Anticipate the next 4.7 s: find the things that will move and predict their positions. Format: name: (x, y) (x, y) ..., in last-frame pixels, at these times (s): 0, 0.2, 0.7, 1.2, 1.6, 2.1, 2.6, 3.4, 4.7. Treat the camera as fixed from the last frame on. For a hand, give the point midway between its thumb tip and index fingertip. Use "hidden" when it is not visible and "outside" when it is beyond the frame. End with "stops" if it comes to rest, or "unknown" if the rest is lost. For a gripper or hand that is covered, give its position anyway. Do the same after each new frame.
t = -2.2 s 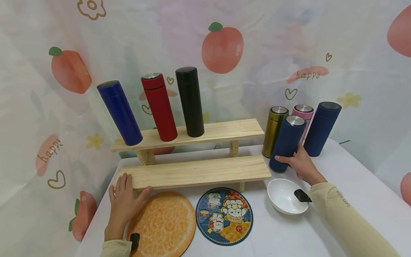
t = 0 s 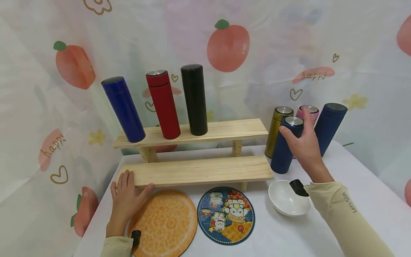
black thermos: (195, 100) (195, 100) (195, 100) (195, 100) (195, 100) (195, 100) (196, 101) (210, 110) (269, 121)
right hand: (300, 116) (292, 113) (255, 110) (224, 109) (214, 108) (201, 114) (202, 118) (214, 129) (265, 137)

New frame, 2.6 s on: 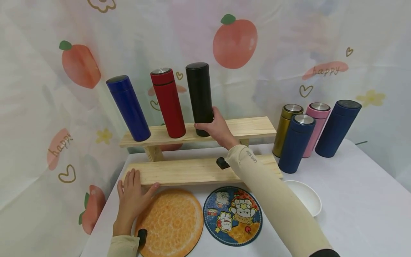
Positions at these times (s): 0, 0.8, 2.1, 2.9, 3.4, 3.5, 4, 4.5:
black thermos: (201, 99) (216, 108) (279, 120) (333, 113) (342, 121) (344, 124) (344, 135) (334, 143)
right hand: (208, 117) (220, 128) (273, 136) (317, 130) (329, 135) (331, 137) (334, 145) (329, 153)

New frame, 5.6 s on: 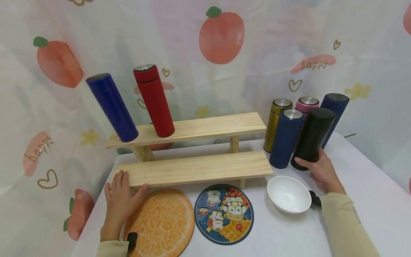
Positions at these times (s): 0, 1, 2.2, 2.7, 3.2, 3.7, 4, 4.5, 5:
right hand: (309, 150) (320, 146) (296, 120) (249, 133) (219, 123) (199, 109) (187, 104) (173, 97) (160, 100)

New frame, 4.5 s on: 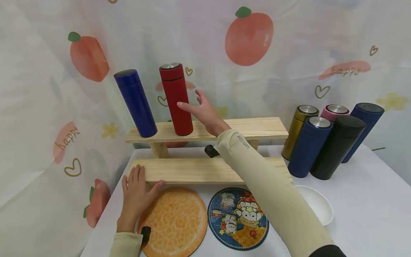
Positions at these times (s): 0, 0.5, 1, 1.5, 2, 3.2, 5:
red thermos with silver top: (177, 100) (177, 100) (181, 103) (196, 104) (222, 109) (285, 122) hidden
right hand: (195, 96) (182, 99) (186, 102) (201, 102) (226, 107) (287, 118) unknown

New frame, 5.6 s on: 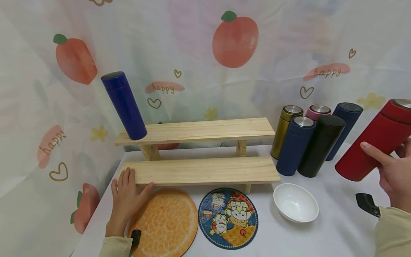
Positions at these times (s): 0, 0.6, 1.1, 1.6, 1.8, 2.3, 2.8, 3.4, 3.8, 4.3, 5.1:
red thermos with silver top: (378, 141) (360, 148) (355, 150) (350, 150) (350, 150) (349, 148) (348, 147) stops
right hand: (383, 135) (363, 142) (359, 145) (353, 149) (350, 158) (349, 161) (348, 160) (347, 160) (351, 157) (372, 141) (361, 125)

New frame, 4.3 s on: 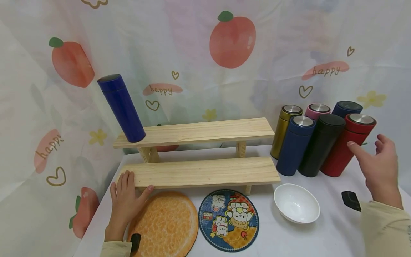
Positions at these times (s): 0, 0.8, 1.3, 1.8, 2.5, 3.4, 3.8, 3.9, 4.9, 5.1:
right hand: (373, 140) (361, 123) (334, 124) (293, 135) (237, 145) (174, 133) (158, 126) (153, 124) (135, 114) (136, 116)

